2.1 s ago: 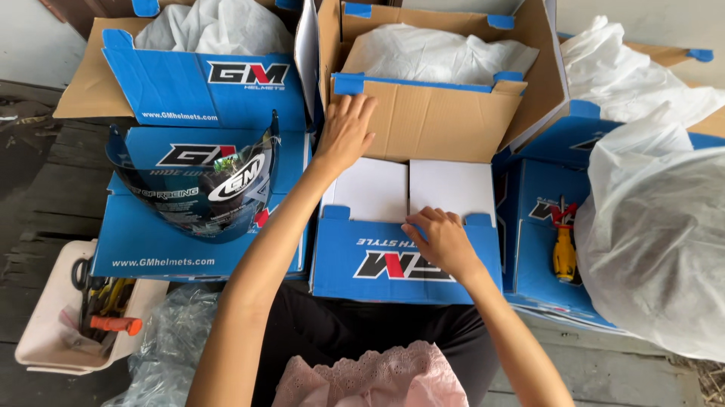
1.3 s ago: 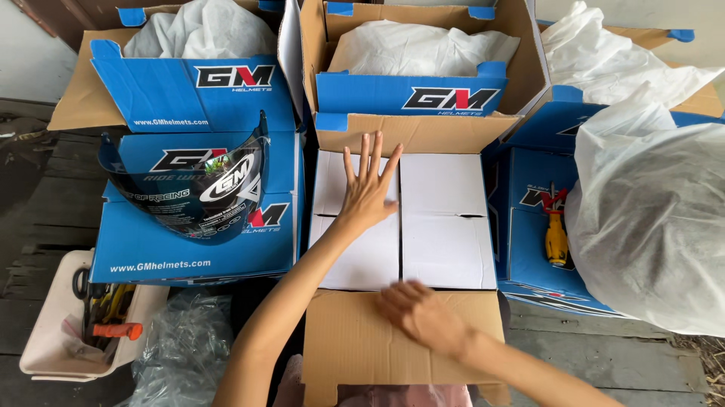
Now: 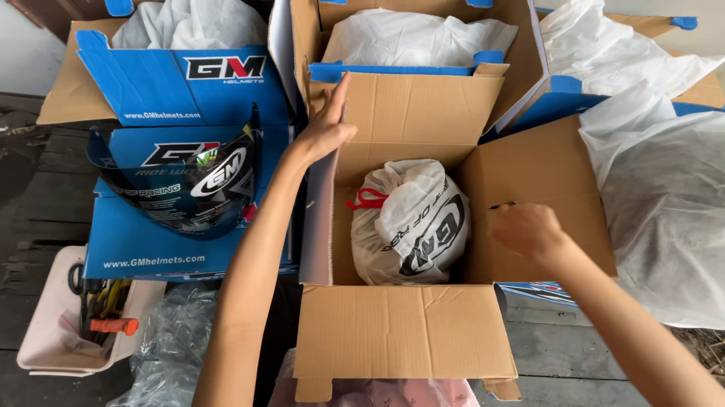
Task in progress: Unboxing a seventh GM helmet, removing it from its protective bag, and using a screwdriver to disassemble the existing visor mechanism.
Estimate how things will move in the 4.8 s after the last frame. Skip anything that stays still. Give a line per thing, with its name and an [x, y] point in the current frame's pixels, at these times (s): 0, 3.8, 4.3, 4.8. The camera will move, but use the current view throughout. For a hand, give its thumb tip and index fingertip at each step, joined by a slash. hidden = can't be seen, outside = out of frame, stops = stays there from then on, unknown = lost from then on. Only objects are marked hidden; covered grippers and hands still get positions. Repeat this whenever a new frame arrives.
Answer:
blue GM helmet box: [408, 226] [394, 248] [453, 273] [405, 265]
white drawstring bag with red cord: [410, 223] hidden [421, 139] [401, 138]
left hand: [349, 145]/[350, 80] [354, 198]/[296, 157] [313, 189]/[346, 181] [328, 162]/[350, 154]

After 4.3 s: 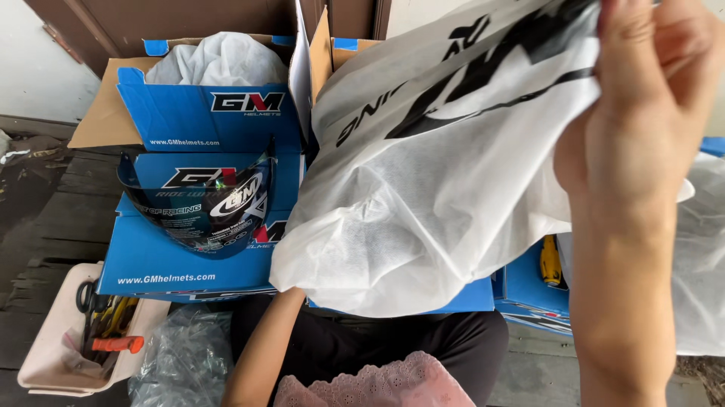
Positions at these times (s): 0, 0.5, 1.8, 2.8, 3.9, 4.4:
blue GM helmet box: [459, 300] [413, 290] [320, 213] stops
white drawstring bag with red cord: [436, 170] [417, 169] [471, 163] [414, 248] [422, 243] [415, 250]
left hand: [323, 216]/[356, 209] [340, 191]/[362, 184] [336, 173]/[347, 180] [349, 199]/[335, 175] [409, 206]/[405, 170] [432, 199]/[412, 197]
right hand: outside/[594, 28] [532, 69]/[533, 116] [547, 205]/[534, 182] [467, 257]/[444, 244] [416, 197]/[426, 195] [425, 162]/[424, 164]

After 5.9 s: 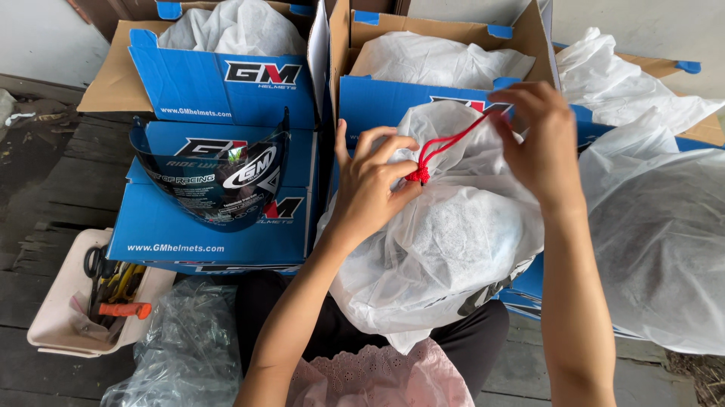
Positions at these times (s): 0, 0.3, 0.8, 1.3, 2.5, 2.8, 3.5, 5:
white drawstring bag with red cord: [431, 226] [428, 228] [429, 227] [426, 229] [448, 226] [440, 228] [437, 222] [435, 230]
left hand: [425, 185]/[416, 186] [427, 188]/[420, 182] [441, 188]/[426, 185] [434, 189]/[416, 190] [424, 257]/[403, 257] [445, 235]/[438, 193] [401, 280]/[405, 268] [373, 199]/[429, 147]
right hand: [497, 121]/[487, 108] [431, 179]/[421, 160] [440, 169]/[441, 162] [467, 152]/[464, 136] [468, 214]/[466, 211] [468, 226]/[458, 213] [468, 220]/[465, 215] [517, 212]/[540, 151]

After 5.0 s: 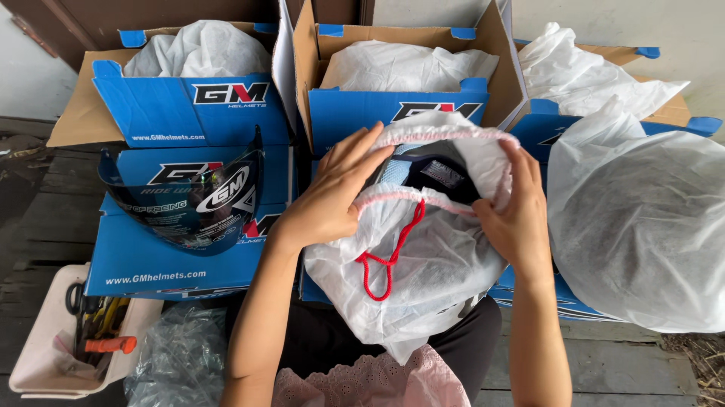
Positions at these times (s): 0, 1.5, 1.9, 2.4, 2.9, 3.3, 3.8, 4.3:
white drawstring bag with red cord: [410, 235] [412, 239] [411, 235] [411, 232] [396, 210] [405, 191] stops
glossy black helmet: [425, 181] [417, 207] [413, 214] [405, 215] [421, 176] [437, 168] [445, 186] [461, 192]
left hand: [347, 210]/[395, 154] [371, 171]/[360, 132] [364, 164]/[361, 147] [322, 183]/[326, 156] [333, 284]/[323, 246] [364, 232]/[347, 203] [339, 187]/[330, 178] [328, 182]/[328, 165]
right hand: [490, 209]/[505, 148] [518, 285]/[501, 288] [485, 283]/[476, 276] [458, 303]/[423, 239] [423, 230]/[431, 186] [450, 230]/[449, 211] [499, 166]/[476, 182] [550, 189]/[505, 187]

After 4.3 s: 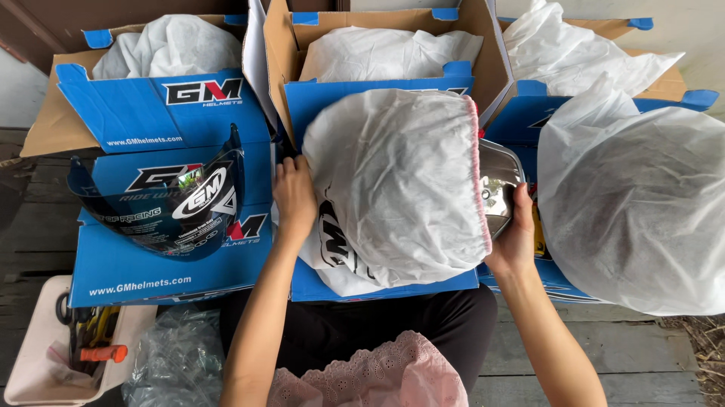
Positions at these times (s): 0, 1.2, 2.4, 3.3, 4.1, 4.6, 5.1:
white drawstring bag with red cord: [387, 190] [376, 202] [346, 218] [357, 224] stops
glossy black helmet: [442, 187] [425, 181] [488, 117] [388, 204] [388, 211] [390, 215] [381, 210]
yellow screwdriver: [538, 232] [538, 232] [538, 232] hidden hidden [535, 215] [536, 209]
left hand: [308, 181]/[306, 163] [336, 176]/[337, 174] [401, 254]/[389, 215] [294, 195]/[322, 194] [394, 224]/[370, 166] [390, 223]/[365, 167] [388, 223]/[361, 166]
right hand: [532, 180]/[487, 179] [438, 139]/[465, 164] [602, 98]/[565, 90] [400, 128]/[412, 150] [467, 130]/[462, 125] [521, 230]/[532, 220] [535, 229]/[543, 222]

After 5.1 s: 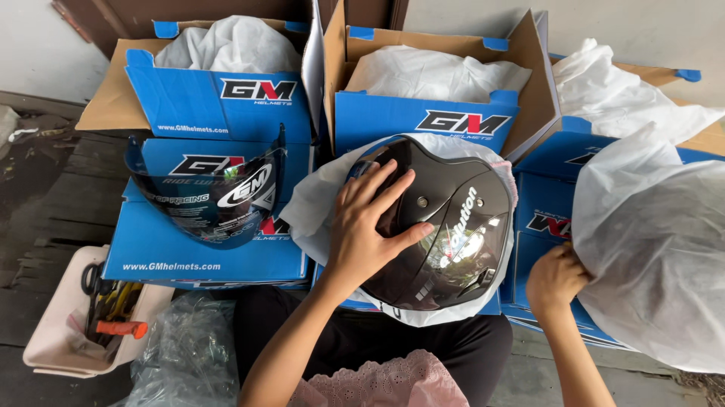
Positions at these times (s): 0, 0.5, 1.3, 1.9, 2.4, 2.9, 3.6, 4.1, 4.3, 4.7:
yellow screwdriver: [570, 243] [622, 246] [504, 141] [478, 137] [473, 141] [479, 147] [477, 160] [477, 164] [482, 162] [482, 151]
left hand: [433, 237]/[414, 179] [426, 228]/[413, 183] [435, 228]/[417, 183] [439, 230]/[421, 185] [440, 231]/[422, 186] [435, 230]/[419, 186] [441, 229]/[422, 184] [443, 230]/[421, 187] [448, 237]/[427, 200] [449, 235]/[438, 200]
right hand: [564, 263]/[573, 257] [611, 264]/[654, 237] [534, 137]/[558, 104] [488, 135]/[517, 88] [468, 125]/[511, 71] [512, 151]/[495, 99] [500, 155]/[485, 134] [473, 123]/[478, 114] [464, 143]/[513, 115] [495, 157]/[486, 126]

